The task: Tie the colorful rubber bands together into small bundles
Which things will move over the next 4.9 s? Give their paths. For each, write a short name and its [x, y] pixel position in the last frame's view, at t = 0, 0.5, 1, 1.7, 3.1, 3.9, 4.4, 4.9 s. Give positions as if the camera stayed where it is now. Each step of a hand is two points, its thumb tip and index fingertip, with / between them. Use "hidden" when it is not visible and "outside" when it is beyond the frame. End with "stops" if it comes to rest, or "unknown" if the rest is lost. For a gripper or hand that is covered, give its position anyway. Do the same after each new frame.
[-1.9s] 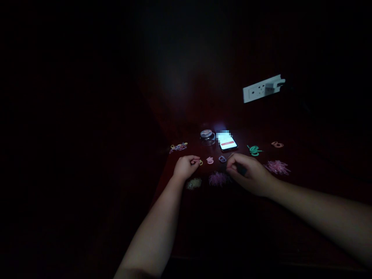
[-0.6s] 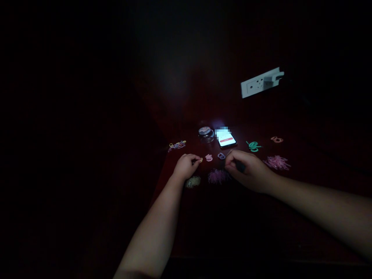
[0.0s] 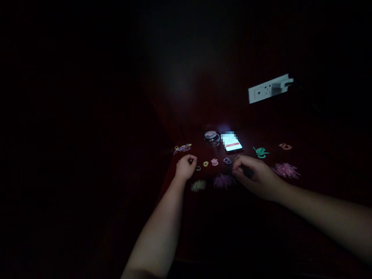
thin purple rubber band: hidden hidden [183, 149] [186, 159] [235, 172] stops
left hand: [195, 161]/[196, 160] [188, 155]/[188, 153] [188, 150]/[188, 150] [188, 156]/[187, 154] [238, 182]/[231, 180] [230, 177]/[230, 174] [230, 176]/[230, 172] [229, 174]/[230, 169]
right hand: [234, 172]/[237, 175] [235, 172]/[238, 176] [235, 173]/[239, 177] [234, 171]/[238, 175] [237, 174]/[243, 182] [237, 173]/[238, 177] [237, 176]/[237, 177] [238, 174]/[239, 174]

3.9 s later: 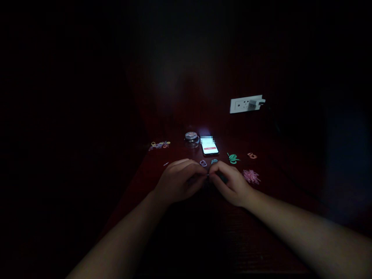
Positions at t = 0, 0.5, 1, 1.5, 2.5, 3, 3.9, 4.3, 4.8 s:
thin purple rubber band: [208, 175] [208, 174] [209, 174] [209, 172] [203, 175] [198, 178] hidden hidden hidden
left hand: [204, 179]/[205, 176] [205, 178]/[205, 174] [204, 176]/[205, 171] [205, 176]/[206, 172] [199, 175]/[200, 173] [195, 178]/[198, 176] [157, 159]/[160, 157] [162, 164]/[163, 164] [164, 163]/[163, 165]

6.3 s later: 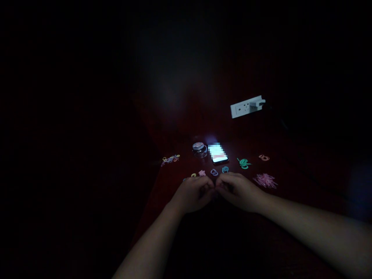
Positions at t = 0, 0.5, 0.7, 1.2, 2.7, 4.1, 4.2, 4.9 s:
left hand: [213, 191]/[212, 192] [209, 188]/[209, 189] [208, 186]/[208, 188] [208, 188]/[208, 189] [208, 188]/[209, 189] [207, 182]/[209, 183] [207, 182]/[209, 183] [209, 187]/[210, 187]

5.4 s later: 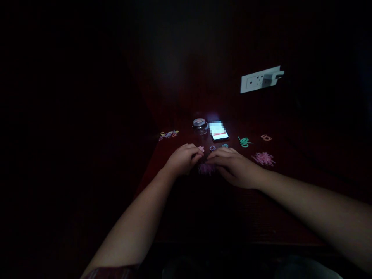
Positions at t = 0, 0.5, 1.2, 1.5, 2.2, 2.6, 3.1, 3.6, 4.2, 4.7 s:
thin purple rubber band: hidden hidden hidden hidden hidden hidden [170, 152] [168, 151] [209, 151] [214, 155]
left hand: [201, 156]/[203, 156] [197, 152]/[199, 153] [169, 146]/[164, 143] [171, 141]/[166, 139] [172, 139]/[166, 139] [170, 141]/[166, 141] [170, 153]/[169, 149] [164, 151]/[164, 145] [205, 151]/[205, 144] [208, 155]/[212, 146]
right hand: [219, 167]/[206, 165] [219, 172]/[205, 170] [220, 169]/[203, 163] [221, 165]/[204, 161] [219, 165]/[207, 161] [219, 166]/[207, 161] [219, 167]/[208, 161] [218, 166]/[208, 159] [217, 160]/[214, 156] [219, 156]/[218, 159]

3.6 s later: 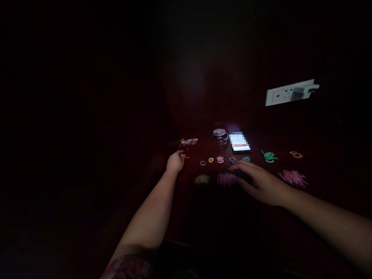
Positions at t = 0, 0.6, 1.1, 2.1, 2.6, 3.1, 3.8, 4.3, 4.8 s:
thin purple rubber band: [187, 157] [230, 163] [236, 167] [238, 168] [236, 170] stops
left hand: [183, 158]/[184, 152] [226, 163]/[227, 155] [230, 167]/[234, 158] [235, 174]/[239, 166] [233, 171]/[234, 170] [232, 174]/[232, 174] [229, 173]/[228, 173] [232, 175]/[230, 175] [232, 176]/[234, 174]
right hand: [239, 179]/[229, 171] [238, 173]/[235, 168] [241, 169]/[240, 172] [242, 170]/[241, 173] [241, 171]/[240, 174] [239, 174]/[240, 176] [240, 172]/[242, 175] [239, 173]/[240, 175] [239, 173]/[239, 175]

